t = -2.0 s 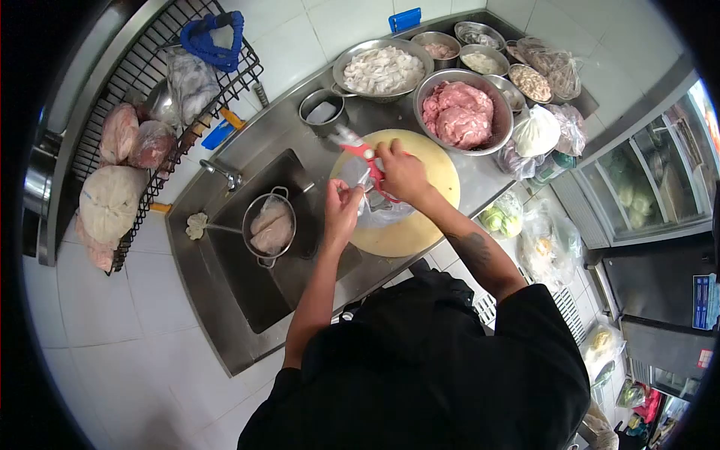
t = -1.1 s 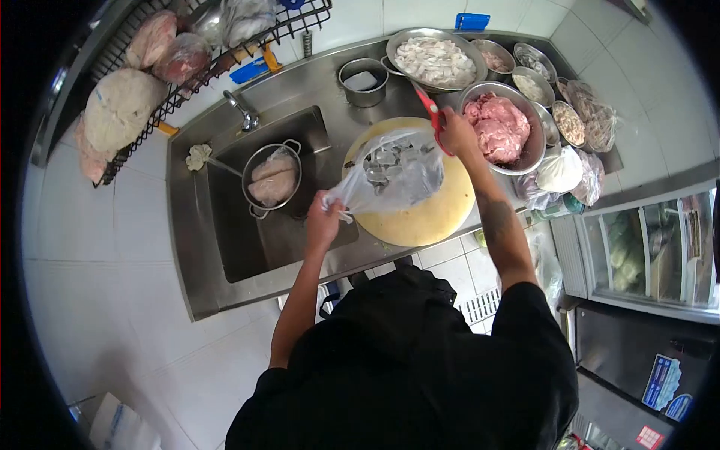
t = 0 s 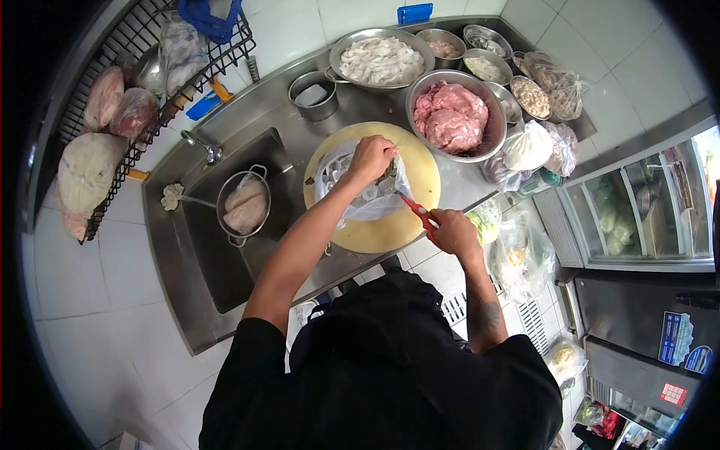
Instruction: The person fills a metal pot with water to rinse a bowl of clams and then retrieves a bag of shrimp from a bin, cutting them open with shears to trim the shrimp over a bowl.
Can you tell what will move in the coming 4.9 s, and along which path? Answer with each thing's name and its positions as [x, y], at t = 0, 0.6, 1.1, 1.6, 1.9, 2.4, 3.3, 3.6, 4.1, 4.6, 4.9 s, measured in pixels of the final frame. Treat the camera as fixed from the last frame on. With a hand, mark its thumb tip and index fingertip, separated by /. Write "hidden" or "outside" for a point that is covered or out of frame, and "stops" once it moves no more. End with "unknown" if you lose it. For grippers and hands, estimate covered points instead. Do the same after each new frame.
red-handled kitchen shears: [420, 213] [423, 183] [409, 191] [413, 193] [412, 194] [412, 195] [418, 196] stops
raw whole shrimp: [386, 171] [328, 166] [324, 168] [340, 167] [345, 171] [233, 247] [243, 284] [240, 220] [244, 217] [267, 257] [267, 286]
left hand: [397, 149]/[392, 142] [301, 159]/[301, 159] [298, 175]/[297, 171] [336, 171]/[338, 157] [337, 173]/[337, 163] [235, 254]/[230, 257] [245, 284]/[245, 283] [245, 223]/[245, 225] [250, 225]/[243, 221] [272, 262]/[268, 263] [270, 290]/[268, 293]
right hand: [429, 224]/[429, 216] [426, 201]/[432, 183] [419, 200]/[419, 183] [419, 211]/[423, 191] [416, 210]/[422, 191] [413, 202]/[420, 190] [344, 227]/[348, 220] [461, 285]/[463, 285] [470, 249]/[469, 251] [412, 214]/[414, 210] [426, 210]/[427, 210]

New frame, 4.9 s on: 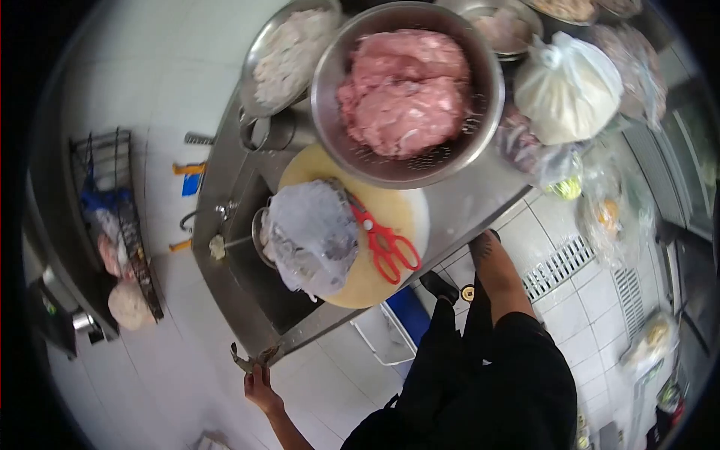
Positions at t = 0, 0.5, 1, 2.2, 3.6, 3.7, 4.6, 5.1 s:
empty steel bowl: hidden hidden [579, 268] [318, 264] [328, 281] stops
raw whole shrimp: [253, 360] [255, 351] [248, 316] [238, 315] [239, 303] [245, 312] [264, 348] [265, 347]
left hand: [254, 364]/[256, 363] [253, 361]/[253, 356] [242, 323]/[244, 317] [237, 317]/[241, 315] [241, 301]/[239, 306] [245, 311]/[242, 316] [261, 349]/[261, 353] [263, 347]/[263, 355]
right hand: [457, 202]/[460, 199] [486, 201]/[486, 204] [596, 280]/[599, 283] [344, 284]/[349, 277] [453, 208]/[456, 205] [453, 204]/[456, 202] [432, 220]/[437, 208] [434, 214]/[433, 201]

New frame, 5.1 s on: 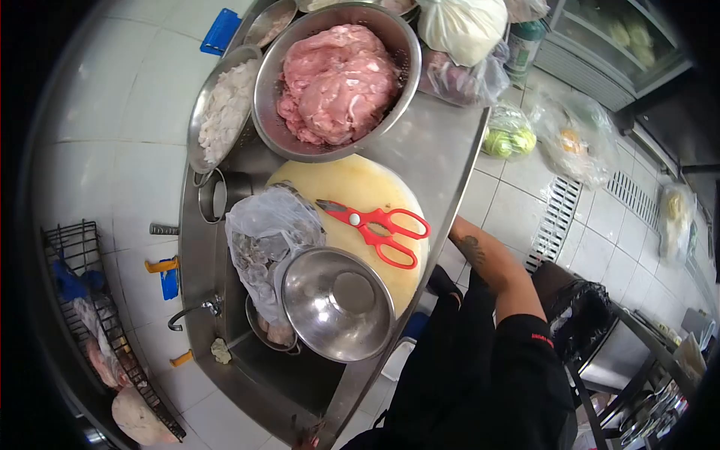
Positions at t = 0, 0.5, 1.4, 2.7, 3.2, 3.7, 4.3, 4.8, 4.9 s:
red-handled kitchen shears: [375, 227] [375, 227] [375, 227] [359, 225] [443, 260] [387, 352] [367, 368] [374, 364] [376, 365]
steel mixing bowl: hidden [500, 197] [457, 148] stops
raw whole shrimp: [306, 431] [307, 418] [321, 410] [289, 353] [295, 347] [313, 345] [313, 341] [310, 343] [308, 343]
left hand: [304, 432]/[308, 440] [301, 421]/[303, 419] [318, 415]/[316, 411] [270, 401]/[264, 391] [275, 392]/[266, 383] [289, 387]/[279, 378] [289, 381]/[279, 373] stops
right hand: [417, 208]/[409, 196] [522, 219]/[523, 218] [508, 176]/[506, 172] [375, 254]/[363, 232] [442, 318]/[438, 271] [386, 393]/[387, 368] [371, 398]/[377, 395] [378, 394]/[382, 392] [380, 397]/[384, 391]

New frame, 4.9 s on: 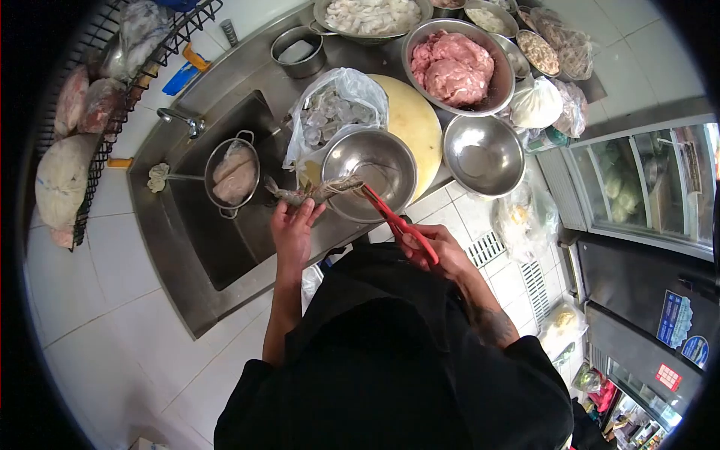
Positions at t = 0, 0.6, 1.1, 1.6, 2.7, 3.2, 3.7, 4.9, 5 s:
red-handled kitchen shears: [396, 220] [397, 226] [424, 225] [520, 230] [519, 220] [435, 159] [438, 171] [457, 182] [457, 183]
plastic bag of shrimp and ice: [336, 109] [336, 109] [336, 109] [336, 109] [335, 110] [336, 114] [344, 117] [350, 128] [353, 131]
empty steel bowl: [369, 174] [369, 174] [369, 174] [369, 174] [369, 174] [373, 182] [387, 189] [406, 189] [406, 190]
raw whole shrimp: [315, 192] [319, 198] [339, 186] [442, 136] [476, 156] stops
left hand: [308, 201]/[302, 189] [310, 206]/[305, 192] [338, 194]/[335, 181] [460, 146]/[456, 136] [292, 112]/[289, 110] [291, 110]/[288, 110] [318, 127]/[315, 118] [397, 101]/[397, 99] [391, 90]/[396, 85]
right hand: [408, 233]/[400, 237] [409, 239]/[399, 240] [438, 249]/[439, 223] [515, 239]/[518, 230] [515, 223]/[513, 219] [428, 177]/[447, 159] [428, 188]/[442, 171] [445, 201]/[453, 184] [446, 202]/[454, 185]

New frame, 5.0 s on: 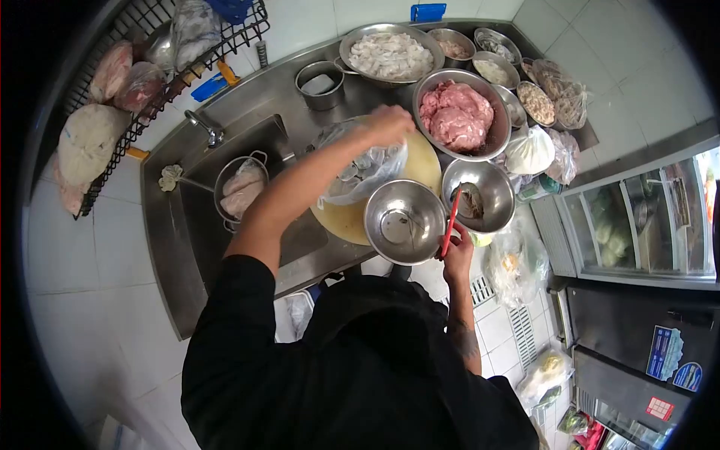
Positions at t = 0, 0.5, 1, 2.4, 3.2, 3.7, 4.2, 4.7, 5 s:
red-handled kitchen shears: [451, 220] [444, 214] [437, 199] [425, 246] [416, 265] [419, 266] [411, 272] [484, 249] [497, 265]
plastic bag of shrimp and ice: [362, 165] [354, 163] [352, 153] stops
empty steel bowl: [405, 222] [397, 220] [387, 211] stops
raw whole shrimp: hidden hidden hidden [342, 191] [342, 235] [347, 242] [345, 244] [389, 179] [464, 196]
left hand: [401, 131]/[405, 127] [355, 136]/[355, 123] [348, 102]/[352, 94] [331, 200]/[328, 183] [337, 241]/[335, 226] [338, 249]/[337, 232] [339, 249]/[341, 231] [399, 184]/[395, 176] [463, 178]/[458, 170]
right hand: [440, 236]/[448, 222] [434, 230]/[443, 215] [427, 211]/[438, 202] [435, 261]/[417, 255] [426, 278]/[416, 272] [433, 280]/[423, 277] [428, 286]/[414, 278] [492, 260]/[478, 259] [499, 266]/[492, 262]

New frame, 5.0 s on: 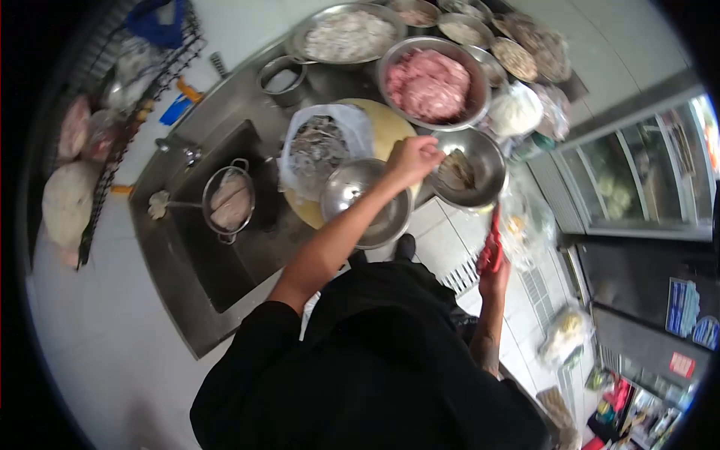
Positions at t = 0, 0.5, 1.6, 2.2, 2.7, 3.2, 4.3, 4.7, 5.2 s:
red-handled kitchen shears: [494, 238] [500, 224] [494, 234] [489, 232] [315, 156] [306, 122] [423, 211] [424, 225] [422, 247]
plastic bag of shrimp and ice: [322, 145] [325, 146] [322, 145] [322, 146] [310, 156] [301, 159] [319, 151] stops
raw whole shrimp: hidden hidden hidden hidden hidden hidden [300, 142] [262, 130] [308, 173]
left hand: [439, 152]/[434, 144] [300, 120]/[298, 114] [281, 141]/[283, 142] [285, 132]/[280, 133] [279, 135]/[280, 136] [261, 151]/[260, 150] [294, 140]/[289, 132] [266, 139]/[266, 131] [307, 179]/[305, 167]
right hand: [496, 239]/[488, 235] [496, 226]/[494, 223] [488, 236]/[489, 233] [483, 237]/[483, 229] [316, 147]/[323, 164] [311, 108]/[309, 125] [436, 228]/[428, 209] [429, 256]/[424, 226] [435, 268]/[415, 249]

